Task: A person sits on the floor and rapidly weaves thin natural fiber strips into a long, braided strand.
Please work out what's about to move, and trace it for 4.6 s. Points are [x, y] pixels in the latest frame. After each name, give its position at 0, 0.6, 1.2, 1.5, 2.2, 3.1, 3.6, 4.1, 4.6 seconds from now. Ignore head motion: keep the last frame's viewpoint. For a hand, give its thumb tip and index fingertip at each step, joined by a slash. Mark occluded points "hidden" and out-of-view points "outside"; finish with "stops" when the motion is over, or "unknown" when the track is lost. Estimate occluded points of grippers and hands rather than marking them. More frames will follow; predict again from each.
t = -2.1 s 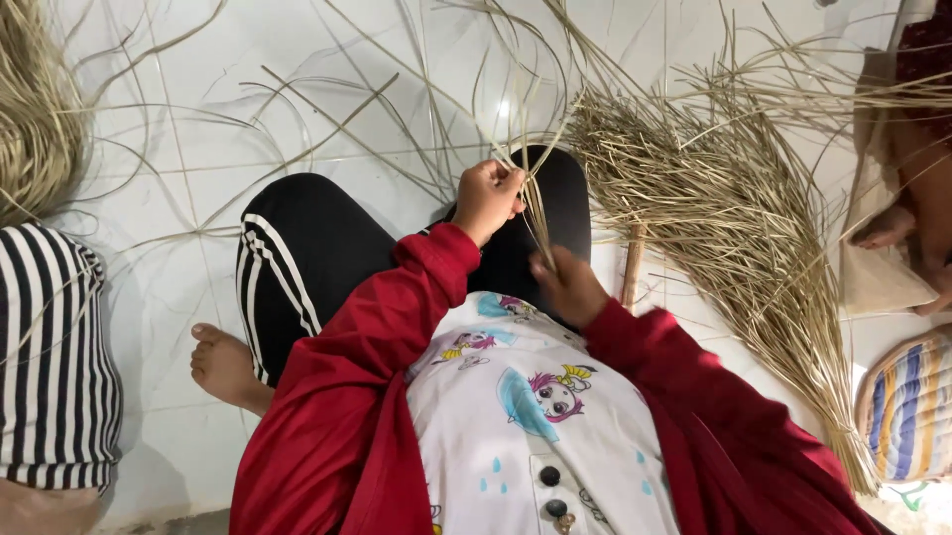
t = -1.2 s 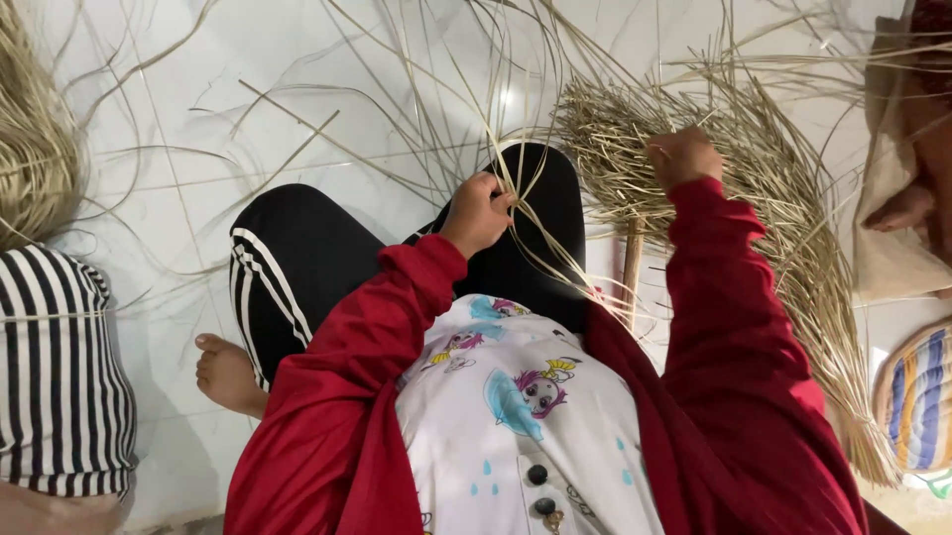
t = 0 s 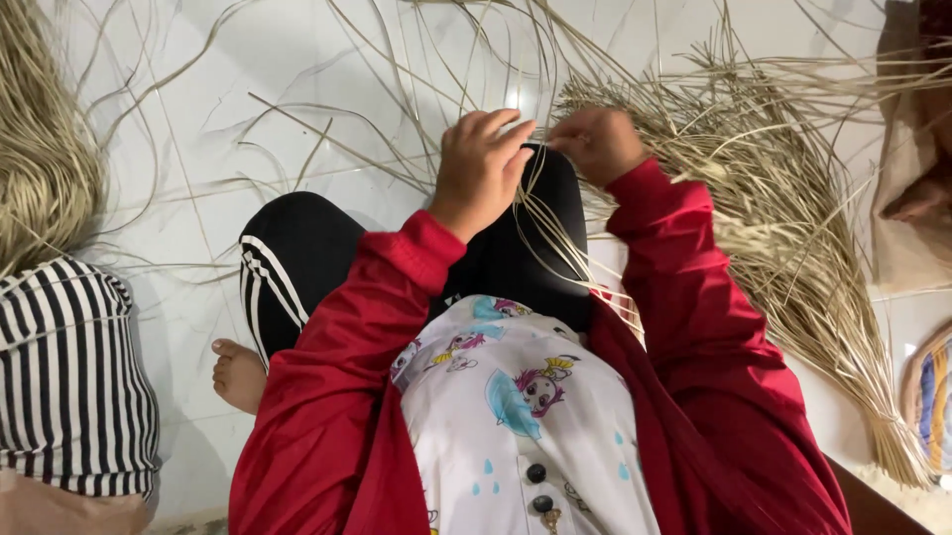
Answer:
single thin fiber strip: [573, 146] [580, 127] [604, 134] [582, 123] [580, 102] [481, 126] [481, 153] [634, 99] [445, 160]
left hand: [528, 148]/[529, 136] [551, 115]/[554, 139] [469, 114]/[480, 131] [369, 60]/[334, 9] [442, 75]/[444, 103] [409, 74]/[425, 61] [256, 85]/[248, 84] [254, 60]/[262, 38] [499, 194]/[484, 184]
right hand: [558, 139]/[559, 135] [562, 121]/[564, 117] [655, 126]/[645, 126] [610, 133]/[607, 138] [622, 110]/[614, 118] [501, 147]/[491, 157] [655, 214]/[644, 211] [853, 83]/[843, 72] [513, 175]/[517, 172]

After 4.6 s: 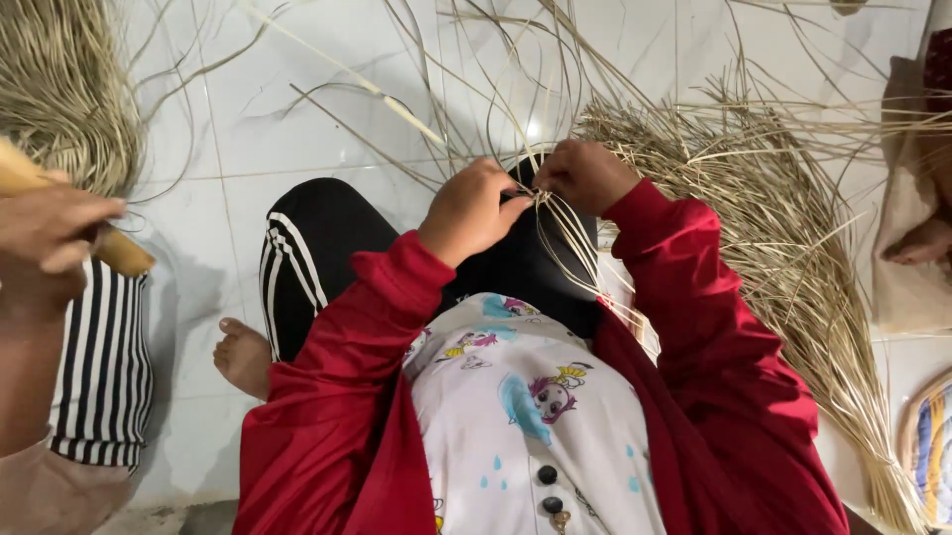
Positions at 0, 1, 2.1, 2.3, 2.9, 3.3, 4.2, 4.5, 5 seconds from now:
left hand: [529, 205]/[514, 195] [532, 205]/[532, 200] [533, 210]/[534, 208] [532, 205]/[532, 204] [532, 194]/[533, 194] [532, 192]/[536, 193] [531, 205]/[531, 207] stops
right hand: [540, 188]/[544, 186] [546, 201]/[550, 203] [539, 223]/[537, 219] [545, 226]/[542, 224] [543, 226]/[545, 227] [545, 225]/[539, 221] [539, 191]/[536, 196] [556, 207]/[561, 204] [544, 237]/[538, 227]

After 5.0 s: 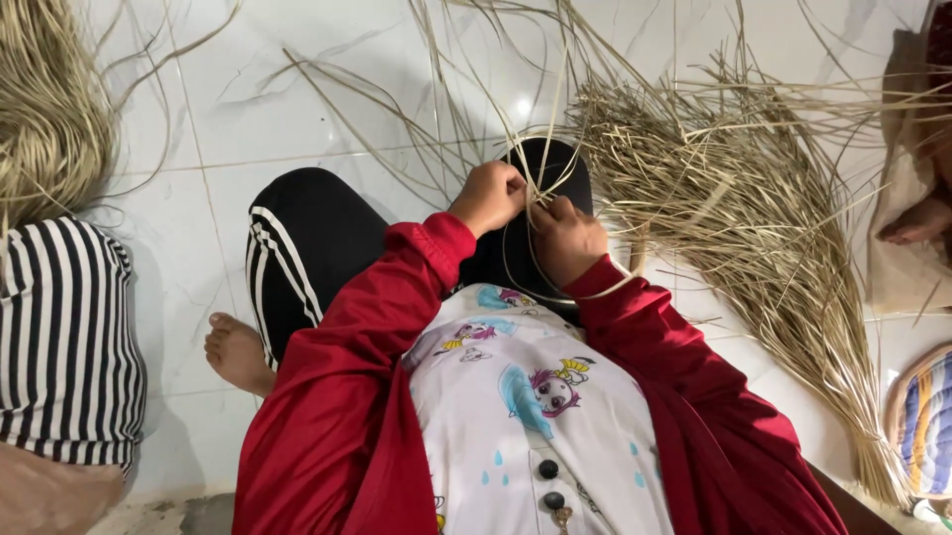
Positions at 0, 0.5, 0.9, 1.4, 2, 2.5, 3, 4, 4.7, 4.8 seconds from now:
left hand: [525, 191]/[523, 192] [528, 191]/[518, 198] [526, 177]/[523, 183] [532, 173]/[530, 179] [532, 188]/[525, 192] stops
right hand: [537, 224]/[532, 213] [706, 63]/outside [517, 208]/[566, 131] [682, 334]/[675, 330] [524, 244]/[564, 215] [539, 218]/[548, 222] [521, 224]/[541, 204] [525, 200]/[527, 204] [539, 231]/[541, 227] [538, 224]/[539, 219]

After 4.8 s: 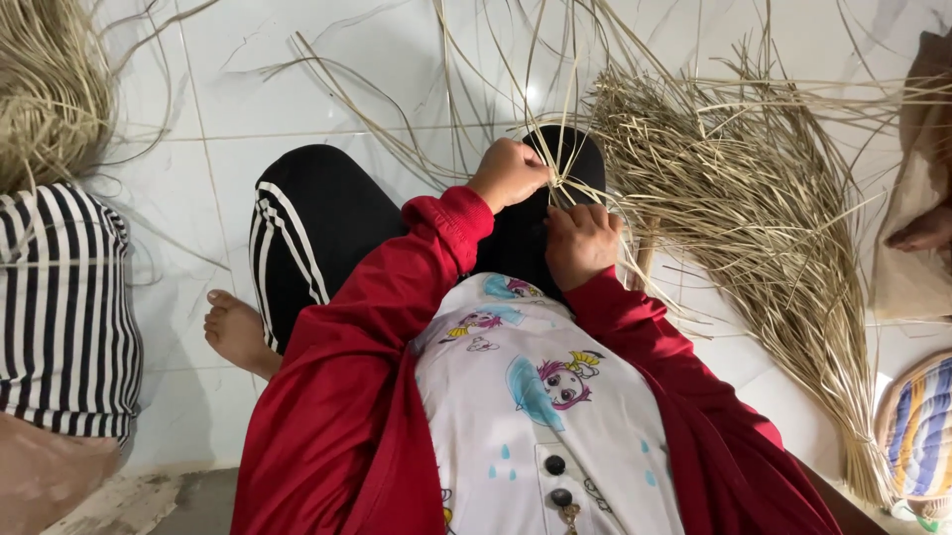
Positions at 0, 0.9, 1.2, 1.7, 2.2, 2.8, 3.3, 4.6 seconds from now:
woven fiber piece with radiating strips: [553, 178] [565, 190] [565, 191] [581, 194] stops
single thin fiber strip: hidden hidden [644, 194] [613, 161] [570, 127] [590, 80] [555, 106] [522, 118]
left hand: [543, 176]/[541, 180] [548, 189]/[538, 194] [546, 189]/[539, 187] [616, 159]/[601, 141] [558, 120]/[553, 146] [470, 93]/[476, 117] [554, 90]/[544, 91] [449, 51]/[453, 42]
right hand: [547, 215]/[548, 210] [744, 299]/[770, 319] [632, 209]/[629, 198] [615, 168]/[616, 170] [571, 137]/[574, 132] [603, 83]/[590, 85] [562, 115]/[561, 119] [549, 141]/[538, 157]

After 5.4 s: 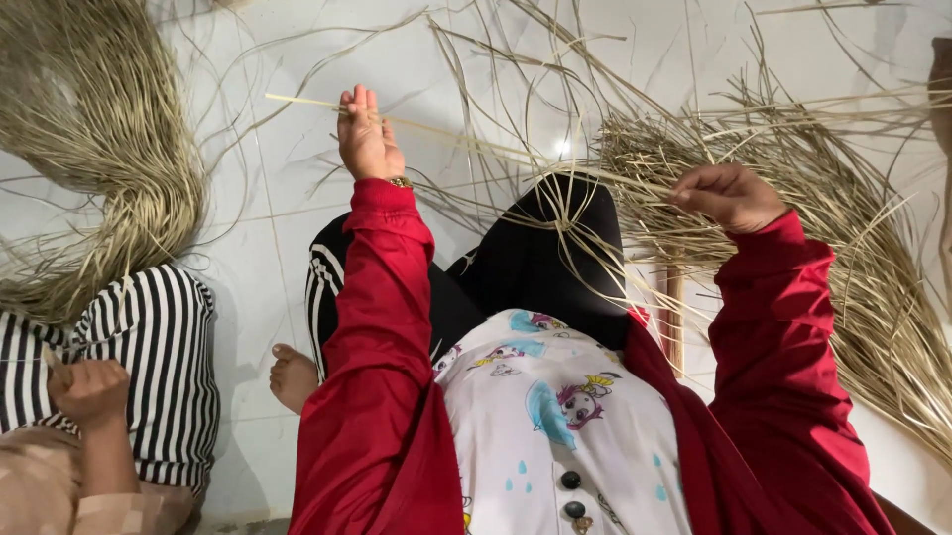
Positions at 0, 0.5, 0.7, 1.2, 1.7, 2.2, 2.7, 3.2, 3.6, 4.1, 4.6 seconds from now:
single thin fiber strip: [521, 155] [673, 167] [596, 190] [418, 243] hidden hidden hidden hidden hidden hidden hidden
left hand: [349, 105]/[346, 94] [351, 90]/[348, 78] [495, 168]/[498, 176] [546, 221]/[547, 214] [546, 230]/[548, 227] [545, 221]/[547, 215] [545, 220]/[549, 219] [541, 222]/[536, 228] [543, 221]/[545, 222] [542, 226]/[543, 225] [543, 223]/[529, 226]
right hand: [689, 204]/[678, 198] [861, 137]/[854, 122] [736, 155]/[726, 157] [556, 220]/[564, 220] [560, 227]/[568, 226] [559, 238]/[560, 244] [560, 233]/[559, 242] [581, 77]/[571, 99] [553, 227]/[563, 220] stops

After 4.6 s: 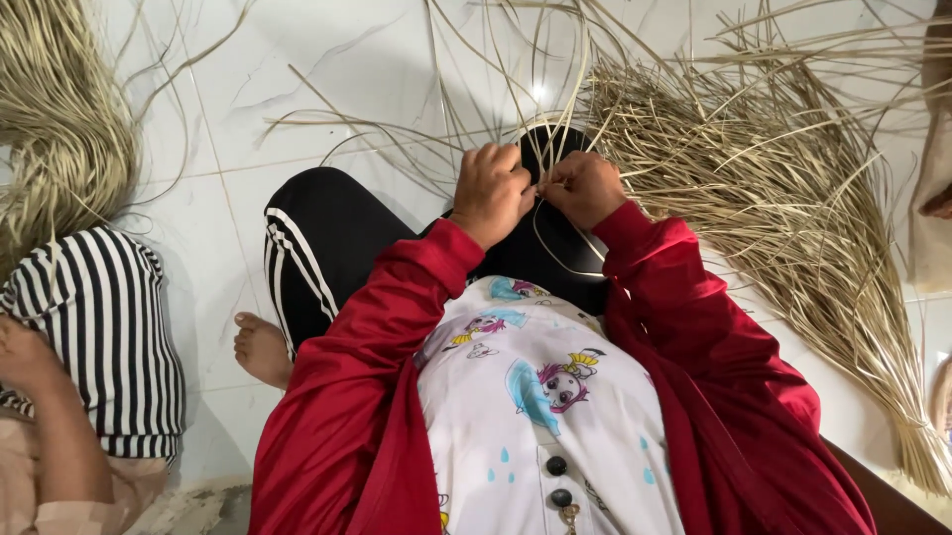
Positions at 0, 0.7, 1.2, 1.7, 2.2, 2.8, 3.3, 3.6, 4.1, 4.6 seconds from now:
woven fiber piece with radiating strips: [538, 187] [538, 193] [540, 190] [540, 192] [543, 189] [546, 194] [542, 199] [541, 196] [545, 198] [558, 197]
left hand: [533, 187]/[518, 191] [530, 188]/[529, 190] [533, 188]/[526, 182] [530, 188]/[525, 195] [530, 186]/[529, 186] [539, 196]/[539, 195] [534, 198]/[520, 193] [533, 198]/[526, 195] [533, 193]/[527, 194] [543, 193]/[537, 202]
right hand: [542, 191]/[548, 187] [541, 196]/[543, 189] [540, 196]/[542, 189] [541, 199]/[543, 190] [541, 194]/[548, 190] [544, 195]/[552, 192] [541, 201]/[553, 195] [540, 200]/[551, 194] [577, 298]/[567, 296] [691, 208]/[696, 202]

